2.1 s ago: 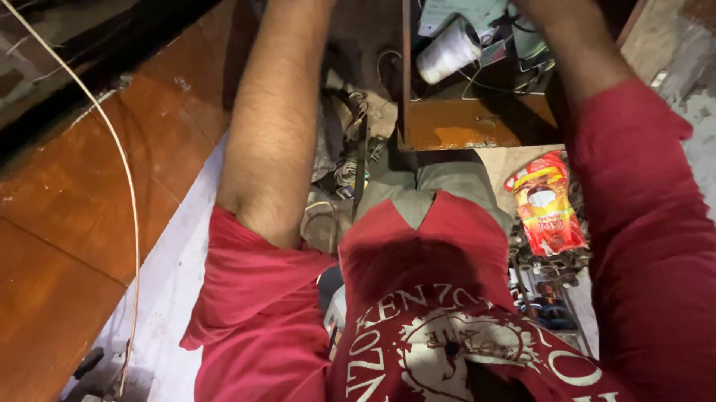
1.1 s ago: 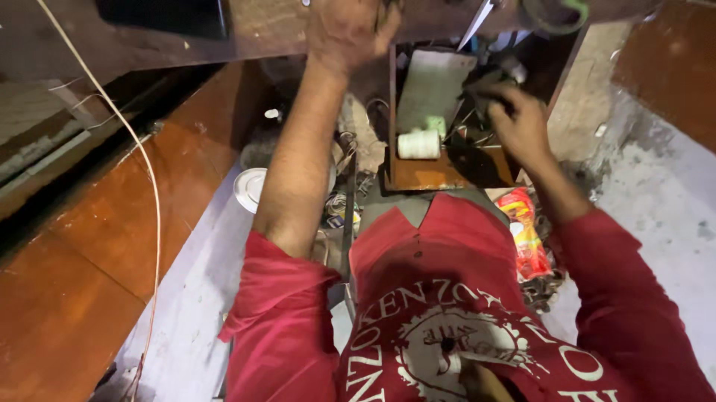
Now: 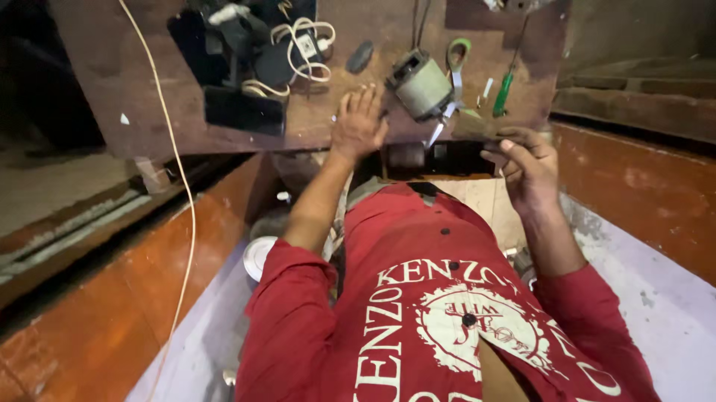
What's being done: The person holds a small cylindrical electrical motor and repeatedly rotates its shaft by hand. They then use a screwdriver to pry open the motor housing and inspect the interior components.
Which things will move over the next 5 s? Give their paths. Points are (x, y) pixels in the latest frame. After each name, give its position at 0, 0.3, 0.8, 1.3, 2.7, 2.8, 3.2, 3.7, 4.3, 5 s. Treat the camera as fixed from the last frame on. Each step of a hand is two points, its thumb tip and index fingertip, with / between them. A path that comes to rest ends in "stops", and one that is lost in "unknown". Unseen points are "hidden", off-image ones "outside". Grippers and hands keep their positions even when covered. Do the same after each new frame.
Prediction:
grey cylindrical electric motor: (421, 86) (421, 86) (421, 86) (421, 86) (437, 85) (440, 83) (443, 83) (442, 87) (441, 83) (436, 87)
dark brown sandpaper strip: (481, 128) (459, 121) (425, 120) (430, 117) (460, 121) (462, 120) (456, 126) stops
left hand: (385, 120)/(377, 84) (386, 125)/(378, 89) (404, 125)/(385, 87) (420, 125)/(422, 113) (411, 82)/(421, 63) (413, 85)/(421, 63) (415, 86)/(428, 62) (412, 89)/(429, 60) (407, 90)/(429, 58) (402, 90)/(425, 58)
right hand: (507, 143)/(506, 131) (464, 128)/(474, 109) (439, 128)/(439, 112) (447, 124)/(453, 105) (454, 120)/(465, 111) (453, 122)/(464, 111) (464, 115)/(455, 120) (464, 118)/(456, 117) (470, 115)/(455, 122) (459, 110)/(451, 114)

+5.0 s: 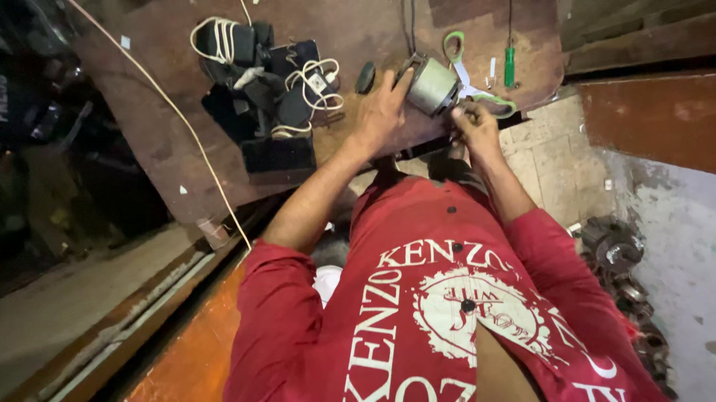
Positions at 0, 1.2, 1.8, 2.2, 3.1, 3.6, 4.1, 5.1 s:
grey cylindrical electric motor: (431, 86) (423, 81) (431, 82) (430, 81) (417, 68) stops
dark brown sandpaper strip: (461, 117) (467, 114) (461, 116) (464, 116) (414, 90) (419, 124) (404, 121) (437, 152)
left hand: (397, 101)/(410, 66) (379, 74)/(377, 71) (394, 78)/(389, 70) (399, 77)/(395, 71) (408, 104)/(408, 84) (403, 122)/(404, 100) (402, 122)/(399, 112) (426, 156)/(414, 140)
right hand: (461, 100)/(455, 104) (475, 102)/(468, 109) (469, 109)/(464, 113) (469, 111)/(464, 114) (420, 106)/(422, 85) (424, 113)/(428, 101) (411, 123)/(410, 99) (451, 174)/(438, 153)

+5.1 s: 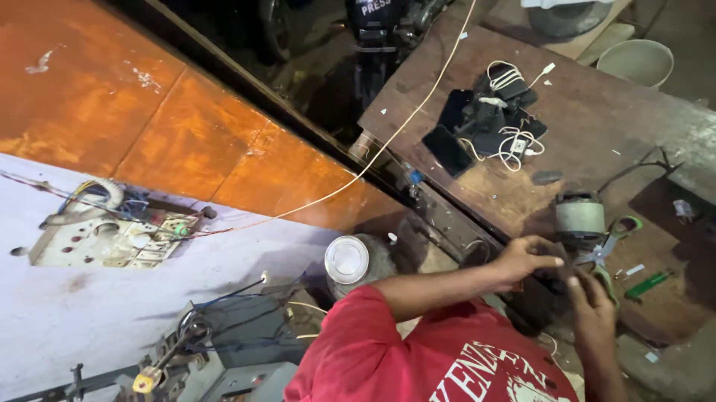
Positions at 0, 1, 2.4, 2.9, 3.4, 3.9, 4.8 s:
dark brown sandpaper strip: (567, 268) (503, 257) (595, 196) (627, 236) (613, 257) (608, 249) (582, 250)
left hand: (560, 260)/(559, 248) (498, 251)/(498, 245) (614, 182)/(616, 182) (588, 169)/(587, 165) (593, 173)/(598, 169) (592, 179)/(597, 176) (582, 186)/(605, 184)
right hand: (560, 289)/(566, 271) (504, 320)/(507, 310) (613, 192)/(616, 189) (621, 234)/(621, 231) (605, 252)/(607, 250) (604, 246)/(607, 244) (597, 247)/(582, 249)

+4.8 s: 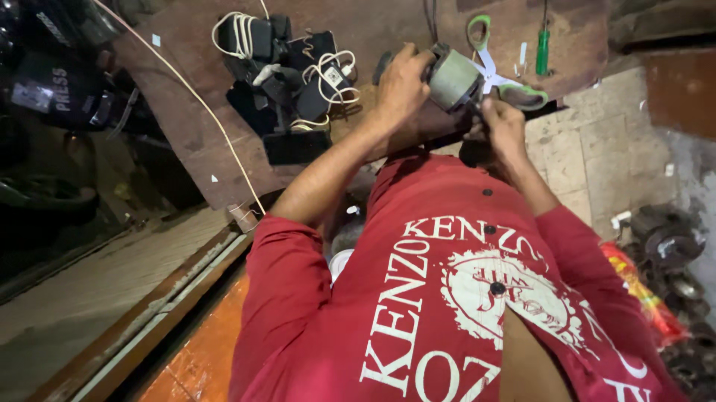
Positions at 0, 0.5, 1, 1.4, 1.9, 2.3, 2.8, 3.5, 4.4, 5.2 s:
grey cylindrical electric motor: (453, 80) (450, 81) (448, 75) (444, 80) (447, 75) (451, 76) (448, 74) (441, 75) (445, 76) (441, 69)
dark brown sandpaper strip: (475, 112) (478, 111) (476, 106) (473, 106) (476, 105) (474, 107) (480, 107) (482, 114) (481, 129) (431, 112)
left hand: (418, 80)/(430, 58) (422, 84)/(432, 52) (421, 83)/(432, 52) (419, 85)/(428, 49) (418, 84)/(429, 52) (420, 84)/(429, 52) (421, 80)/(425, 47) (395, 58)/(396, 49) (410, 52)/(410, 40) (430, 112)/(430, 103)
right hand: (483, 99)/(475, 108) (487, 98)/(473, 107) (493, 93)/(481, 105) (486, 91)/(479, 107) (470, 106)/(479, 101) (483, 94)/(467, 114) (476, 95)/(480, 93) (498, 100)/(481, 112) (490, 119)/(483, 123) (439, 106)/(437, 102)

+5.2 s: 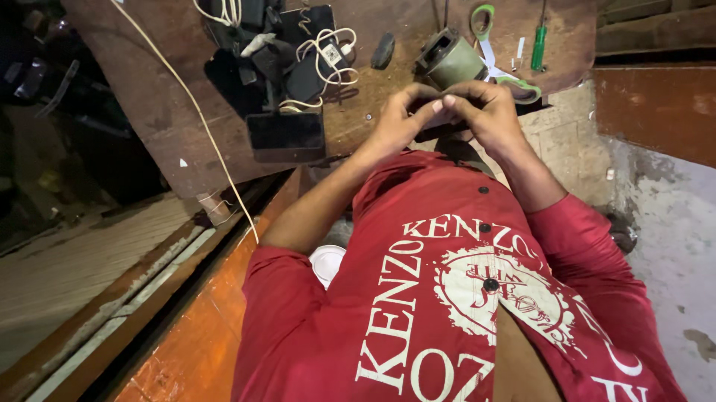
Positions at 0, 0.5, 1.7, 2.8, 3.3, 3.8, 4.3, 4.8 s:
grey cylindrical electric motor: (453, 61) (455, 65) (462, 70) (455, 72) (475, 64) (468, 66) (475, 60) (471, 60)
dark brown sandpaper strip: (439, 105) (490, 93) (489, 106) (473, 111) (491, 97) (484, 91) (482, 94) (490, 88)
left hand: (437, 105)/(436, 96) (424, 61)/(426, 51) (440, 50)/(439, 39) (430, 60)/(434, 33) (442, 48)/(445, 31) (446, 47)/(448, 33) (444, 51)/(450, 34) (441, 43)/(444, 24)
right hand: (448, 99)/(446, 95) (484, 90)/(485, 80) (475, 109)/(484, 97) (484, 99)/(471, 113) (487, 103)/(495, 93) (491, 86)/(482, 93) (497, 87)/(478, 95) (482, 93)/(492, 77)

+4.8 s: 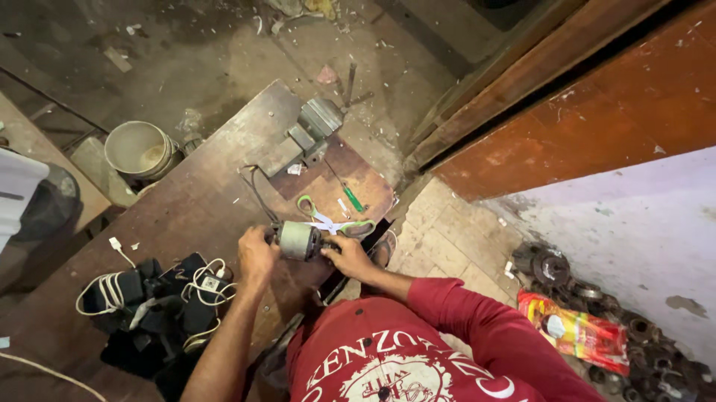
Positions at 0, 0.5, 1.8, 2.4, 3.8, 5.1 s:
dark brown sandpaper strip: (328, 246) (330, 249) (328, 252) (326, 251) (331, 263) (351, 263)
left hand: (274, 240)/(269, 229) (272, 245)/(269, 230) (275, 248)/(266, 229) (271, 245)/(268, 231) (281, 251)/(275, 238) (253, 262)/(252, 258)
right hand: (324, 252)/(325, 238) (327, 246)/(331, 242) (326, 254)/(327, 248) (327, 246)/(331, 249) (331, 252)/(338, 260) (345, 261)/(346, 262)

